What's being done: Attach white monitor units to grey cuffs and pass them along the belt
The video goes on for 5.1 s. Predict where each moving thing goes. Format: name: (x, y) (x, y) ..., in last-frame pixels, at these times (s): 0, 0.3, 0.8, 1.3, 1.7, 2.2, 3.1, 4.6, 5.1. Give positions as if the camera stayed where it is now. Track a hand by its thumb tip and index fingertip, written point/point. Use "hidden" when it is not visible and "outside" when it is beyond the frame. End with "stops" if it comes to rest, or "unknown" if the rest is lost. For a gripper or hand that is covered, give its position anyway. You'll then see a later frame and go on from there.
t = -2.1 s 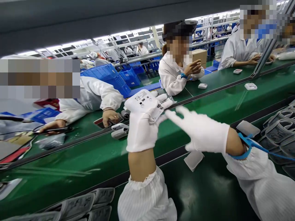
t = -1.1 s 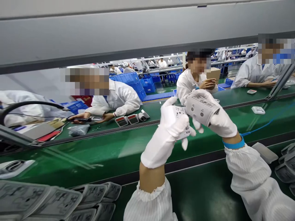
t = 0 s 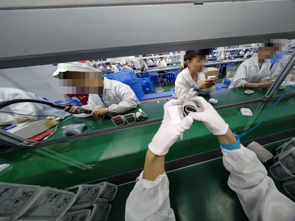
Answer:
white monitor unit: hidden (178, 122) (174, 117) (157, 123) (158, 125) hidden (168, 107) (170, 121) (169, 126)
grey rolled cuff: hidden hidden hidden hidden hidden hidden (177, 123) (171, 133) (172, 133)
left hand: (196, 117)/(180, 103) (179, 101)/(185, 110) (163, 98)/(182, 109) (166, 102)/(177, 117) (170, 104)/(178, 118) (197, 122)/(181, 99) (173, 106)/(176, 100) (172, 129)/(171, 122) (169, 125)/(166, 125)
right hand: (185, 114)/(187, 100) (182, 118)/(184, 95) (186, 124)/(189, 104) (182, 129)/(183, 100) (183, 128)/(180, 102) (186, 128)/(180, 104) (191, 109)/(183, 105) (171, 133)/(162, 125) (181, 126)/(181, 121)

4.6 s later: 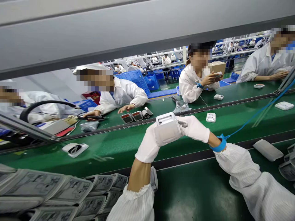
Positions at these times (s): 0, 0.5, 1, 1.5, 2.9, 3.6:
white monitor unit: (165, 120) (170, 123) (132, 128) stops
grey rolled cuff: (167, 132) (173, 131) (134, 133) stops
white monitor unit: (211, 117) (211, 117) (190, 124) (146, 138) (165, 116) (162, 124)
grey rolled cuff: (153, 178) (153, 178) (153, 178) (153, 178) (186, 116) (182, 114)
left hand: (174, 126)/(174, 120) (172, 122)/(170, 122) (166, 115)/(164, 116) unknown
right hand: (174, 130)/(165, 122) (185, 123)/(185, 118) unknown

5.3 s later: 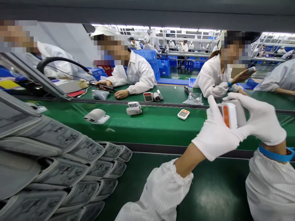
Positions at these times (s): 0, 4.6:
white monitor unit: (229, 115) (218, 107)
grey rolled cuff: (240, 114) (201, 114)
left hand: (256, 129)/(213, 92) (198, 96)/(209, 97)
right hand: (223, 123)/(224, 95) (201, 122)/(218, 85)

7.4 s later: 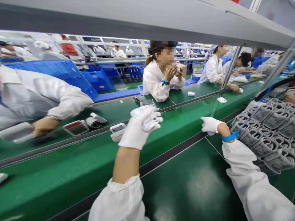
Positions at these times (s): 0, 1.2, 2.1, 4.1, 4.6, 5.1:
white monitor unit: (147, 118) (132, 115) (137, 122) hidden (145, 108) (143, 107)
grey rolled cuff: hidden (158, 107) (155, 116) hidden (148, 125) (149, 121)
left hand: (154, 107)/(155, 108) (103, 97)/(146, 113) (128, 98)/(141, 125) (146, 121)/(144, 102) (146, 113)/(149, 106) (149, 112)/(148, 110)
right hand: (193, 117)/(194, 113) (154, 125)/(150, 90) (154, 127)/(140, 100) unknown

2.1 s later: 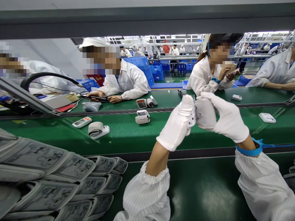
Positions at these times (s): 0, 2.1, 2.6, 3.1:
white monitor unit: (191, 114) hidden (196, 102) (193, 100)
grey rolled cuff: (206, 113) hidden (196, 119) (194, 116)
left hand: (194, 90)/(192, 118) (191, 114)/(194, 96) (199, 107)/(201, 101) (198, 107)/(197, 104)

